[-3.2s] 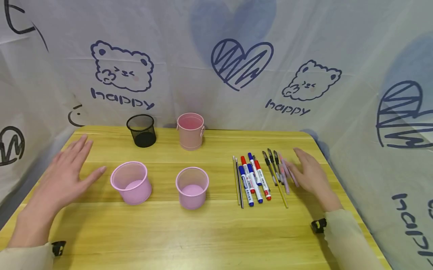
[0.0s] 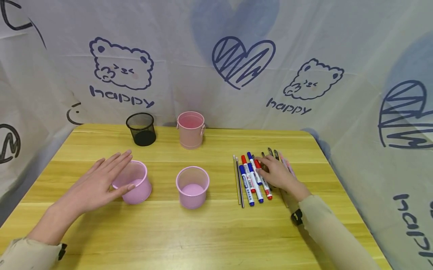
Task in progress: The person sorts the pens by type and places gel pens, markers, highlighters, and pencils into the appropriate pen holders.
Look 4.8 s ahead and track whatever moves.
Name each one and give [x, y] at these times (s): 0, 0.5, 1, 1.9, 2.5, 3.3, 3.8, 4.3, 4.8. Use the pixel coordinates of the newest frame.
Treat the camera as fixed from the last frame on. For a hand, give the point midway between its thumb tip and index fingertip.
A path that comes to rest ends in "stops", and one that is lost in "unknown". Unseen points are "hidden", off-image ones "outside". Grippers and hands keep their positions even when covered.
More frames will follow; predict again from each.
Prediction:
white marker with red cap: [264, 180] [265, 180] [265, 179] [259, 167] [249, 160] [232, 150] [218, 143] [194, 143] [168, 155]
right hand: [252, 162] [254, 162] [256, 160] [253, 149] [246, 143] [234, 136] [225, 132] [205, 136] [179, 147]

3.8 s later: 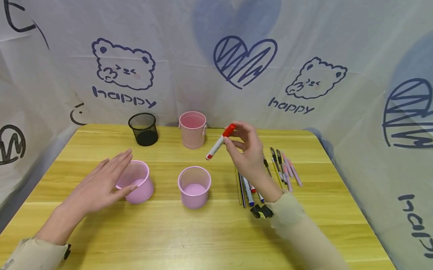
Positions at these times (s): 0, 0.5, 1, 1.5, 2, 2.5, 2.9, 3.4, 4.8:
white marker with red cap: [220, 143] [195, 143] [169, 155] [149, 171] [142, 175] stops
right hand: [226, 131] [207, 136] [180, 147] [158, 162] [148, 167] [148, 166] [148, 166] [149, 166] [200, 151]

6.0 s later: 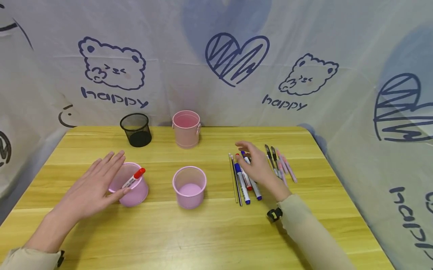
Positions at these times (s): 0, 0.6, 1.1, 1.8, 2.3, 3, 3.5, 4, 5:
white marker with blue cap: [246, 159] [246, 159] [250, 167] [252, 166] [253, 165] [254, 166] [257, 168] [258, 168] [257, 161]
right hand: [234, 149] [239, 151] [241, 153] [242, 153] [243, 154] [243, 155] [244, 154] [244, 154] [245, 146]

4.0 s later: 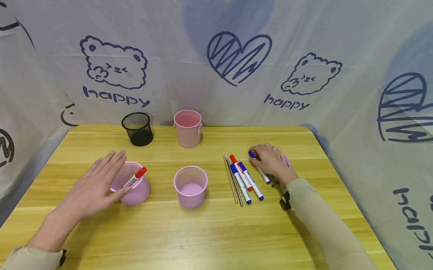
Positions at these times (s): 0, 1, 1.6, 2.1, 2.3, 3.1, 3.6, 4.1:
white marker with blue cap: [260, 168] [259, 161] [255, 158] [247, 155] [242, 153] [218, 150] [203, 149] [187, 149]
right hand: [246, 154] [246, 146] [244, 142] [238, 139] [236, 138] [216, 136] [203, 136] [191, 139]

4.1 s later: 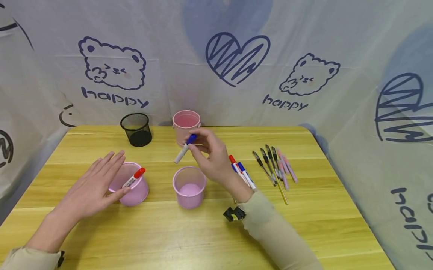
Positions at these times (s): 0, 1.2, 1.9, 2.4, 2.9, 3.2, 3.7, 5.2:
white marker with blue cap: [185, 149] [145, 169] [140, 178] [138, 179] [134, 181] stops
right hand: [190, 140] [155, 162] [146, 169] [145, 171] [145, 171] [146, 171] [153, 168] [224, 148]

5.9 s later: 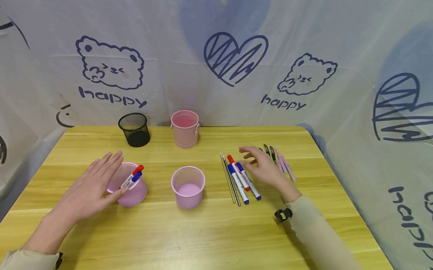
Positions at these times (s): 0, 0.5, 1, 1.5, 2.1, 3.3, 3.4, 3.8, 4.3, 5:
white marker with blue cap: [249, 181] [249, 181] [249, 181] [249, 181] [249, 180] [253, 178] [252, 177] [250, 174] [245, 169] [235, 159]
right hand: [237, 155] [239, 164] [238, 166] [237, 164] [237, 165] [240, 161] [240, 160] [239, 156] [237, 150] [229, 142]

